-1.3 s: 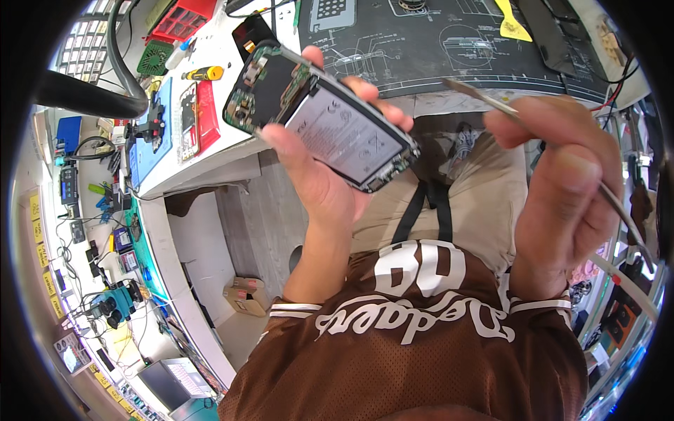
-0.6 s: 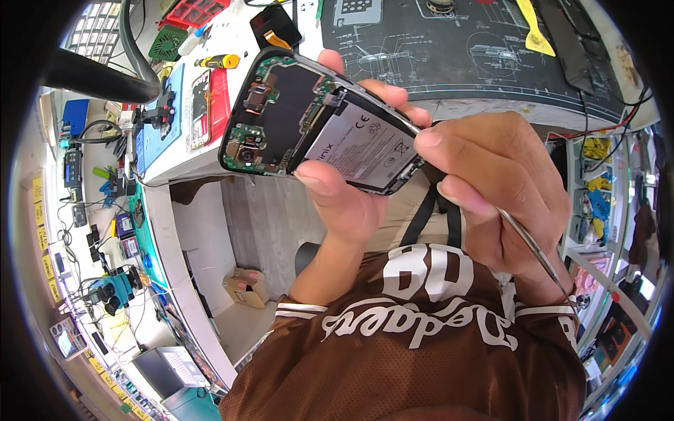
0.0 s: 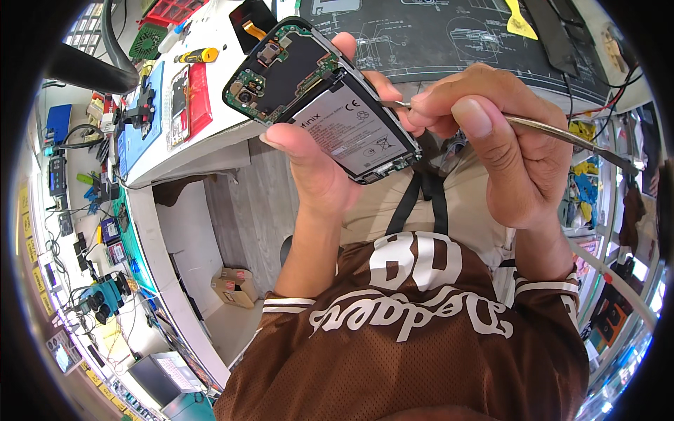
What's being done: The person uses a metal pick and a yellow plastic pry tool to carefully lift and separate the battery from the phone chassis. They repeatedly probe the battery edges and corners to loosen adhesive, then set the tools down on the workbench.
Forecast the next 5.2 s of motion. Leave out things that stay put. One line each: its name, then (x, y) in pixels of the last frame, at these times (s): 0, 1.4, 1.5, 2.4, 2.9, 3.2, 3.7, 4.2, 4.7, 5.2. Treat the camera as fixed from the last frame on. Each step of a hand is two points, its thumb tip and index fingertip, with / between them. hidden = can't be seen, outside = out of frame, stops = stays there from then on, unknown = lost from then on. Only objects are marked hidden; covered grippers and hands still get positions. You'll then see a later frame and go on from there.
opened smartphone with battery: (319, 102) (285, 120) (289, 116) (289, 115) (284, 120) (291, 122) (301, 114) (279, 109) (274, 124) (296, 113)
metal pick: (516, 120) (486, 196) (480, 196) (516, 179) (497, 184) (475, 183) (513, 145) (539, 169) (505, 182) (510, 126)
left hand: (234, 153)/(343, 36) (200, 209)/(252, 46) (205, 203)/(258, 45) (190, 206)/(245, 36) (181, 206)/(230, 45) (202, 221)/(251, 48) (197, 202)/(274, 39) (174, 188)/(243, 38) (189, 221)/(224, 58) (182, 182)/(263, 42)
right hand: (468, 106)/(429, 108) (452, 167)/(424, 148) (454, 164)/(421, 148) (491, 179)/(455, 137) (473, 175)/(436, 139) (449, 168)/(423, 138) (474, 129)/(445, 122) (522, 163)/(482, 124) (466, 170)/(438, 137) (459, 118)/(430, 123)

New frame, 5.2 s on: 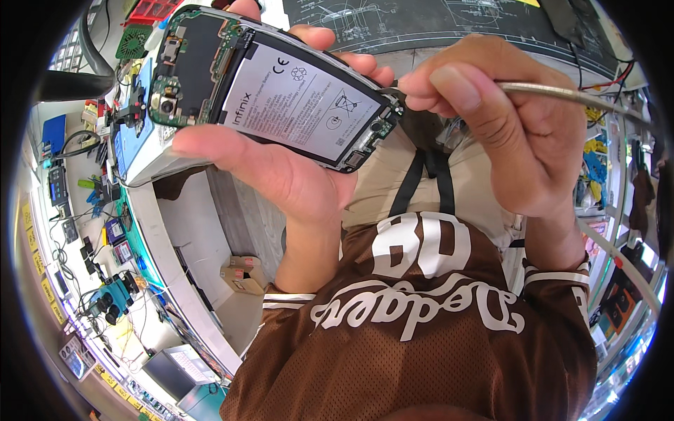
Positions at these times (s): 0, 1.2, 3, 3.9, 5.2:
opened smartphone with battery: (272, 89) (218, 113) (253, 55) (260, 65) (258, 91)
metal pick: (518, 87) (470, 141) outside outside outside
left hand: (159, 177)/(230, 21) (184, 265)/(213, 32) (196, 97)/outside (179, 149)/(294, 3) (172, 163)/(228, 30)
right hand: (457, 79)/(423, 88) (409, 118)/(352, 55) (410, 1)/outside (374, 11)/(340, 22) outside

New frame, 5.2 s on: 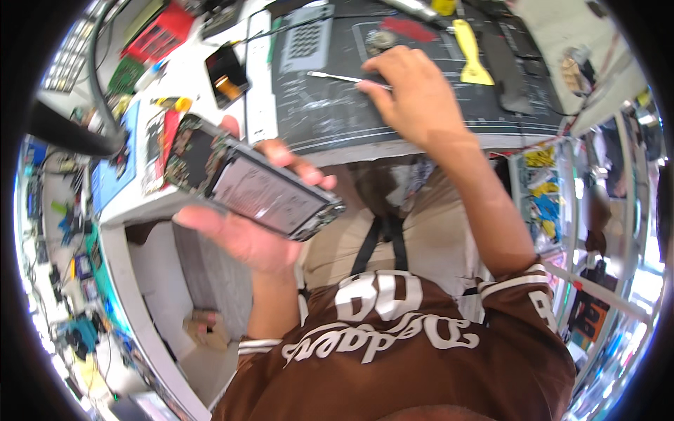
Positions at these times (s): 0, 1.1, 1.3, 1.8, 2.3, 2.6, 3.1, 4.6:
opened smartphone with battery: (251, 179) (249, 164) (241, 172) (254, 172) (270, 175) (267, 178) (277, 187) (273, 177)
yellow plastic pry tool: (471, 53) (404, 86) (413, 98) (414, 143) (424, 166) (418, 192) (427, 208) (440, 121)
left hand: (173, 230)/(228, 115) (195, 211)/(272, 90) (199, 226)/(264, 89) (233, 239)/(263, 97) (236, 241)/(282, 101) (226, 251)/(274, 102) (217, 269)/(266, 122) (191, 228)/(280, 106)
right hand: (370, 83)/(378, 69) (338, 137)/(349, 96) (331, 142)/(345, 106) (338, 150)/(333, 144) (352, 169)/(350, 147) (348, 170)/(341, 156) (352, 186)/(342, 174) (402, 135)/(385, 116)

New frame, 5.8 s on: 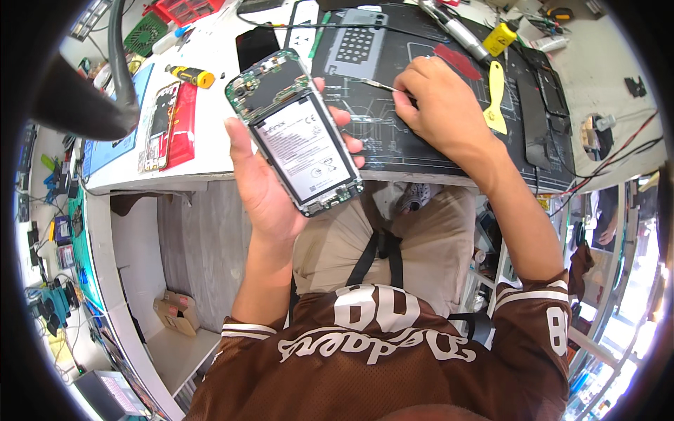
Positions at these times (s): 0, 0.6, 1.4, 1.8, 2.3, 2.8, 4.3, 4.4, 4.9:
opened smartphone with battery: (295, 134) (280, 131) (307, 129) (322, 131) (359, 131) (359, 134) (305, 131) (307, 129) (311, 156)
metal pick: (405, 93) (400, 112) (424, 127) (429, 131) (413, 127) (411, 128) hidden hidden (519, 153)
left hand: (214, 127)/(317, 83) (187, 167)/(295, 77) (196, 190)/(315, 72) (207, 186)/(358, 88) (342, 182)/(363, 79) (369, 221)/(356, 79) (261, 165)/(299, 70) (215, 164)/(302, 65) (208, 197)/(308, 76)
right hand: (401, 95)/(407, 88) (411, 119)/(399, 105) (432, 145)/(428, 124) (437, 145)/(440, 126) (434, 150)/(430, 128) (427, 146)/(421, 131) (493, 123)/(487, 96) (506, 127)/(491, 103) (517, 150)/(485, 111)

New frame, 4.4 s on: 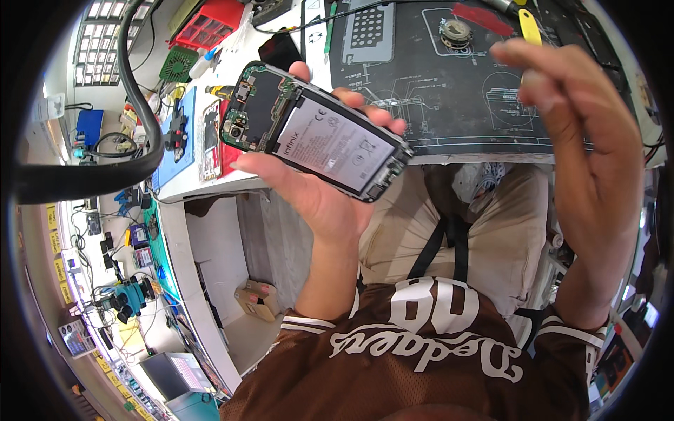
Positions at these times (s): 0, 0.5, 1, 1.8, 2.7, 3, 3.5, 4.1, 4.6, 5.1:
opened smartphone with battery: (314, 132) (314, 158) (328, 165) (328, 160) (329, 169) (322, 174) (326, 174) (325, 179) (344, 177) (352, 173)
metal pick: hidden (552, 119) (593, 139) (448, 90) stops
yellow squeeze bottle with black nozzle: hidden hidden hidden outside (468, 152) (464, 161) (465, 161) (463, 161) (460, 143) (454, 130)
left hand: (232, 180)/(298, 71) (233, 207)/(289, 87) (251, 175)/(304, 94) (299, 158)/(332, 110) (298, 152)/(346, 108) (290, 160)/(340, 111) (292, 160)/(342, 112) (285, 164)/(329, 113) (300, 159)/(359, 118) (308, 156)/(372, 123)
right hand: (525, 83)/(498, 56) (555, 112)/(509, 69) (569, 100)/(535, 84) outside (462, 188)/(457, 108) (460, 193)/(452, 115) (476, 181)/(438, 111) (468, 180)/(416, 110) (460, 166)/(423, 104) (460, 159)/(414, 99)

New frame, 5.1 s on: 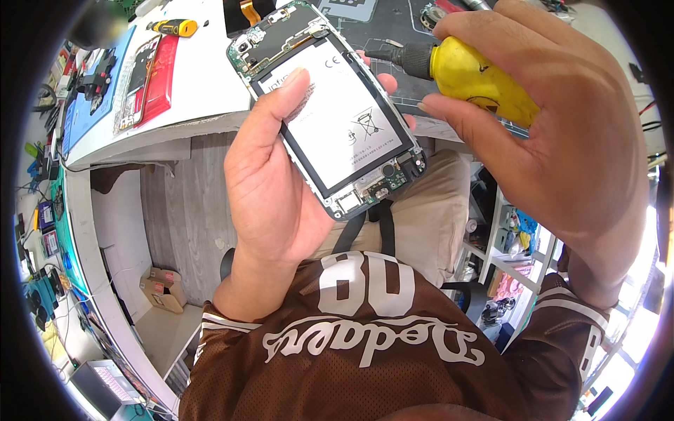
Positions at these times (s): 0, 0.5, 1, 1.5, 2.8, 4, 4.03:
opened smartphone with battery: (325, 107) (322, 111) (330, 113) (322, 100) (376, 154) (371, 148) (370, 150)
yellow squeeze bottle with black nozzle: (472, 76) (463, 74) (470, 82) (551, 113) (520, 21) (538, 21) (538, 21)
left hand: (282, 77)/(358, 62) (281, 84)/(351, 59) (289, 84)/(358, 65) (279, 79)/(351, 56) (350, 135)/(413, 93) (308, 105)/(406, 93) (305, 105)/(408, 95)
right hand: (466, 103)/(449, 38) (462, 102)/(445, 38) (468, 114)/(454, 55) (545, 114)/(512, 70) (519, 17)/(529, 19) (466, 261)/(431, 125) (448, 279)/(421, 132)

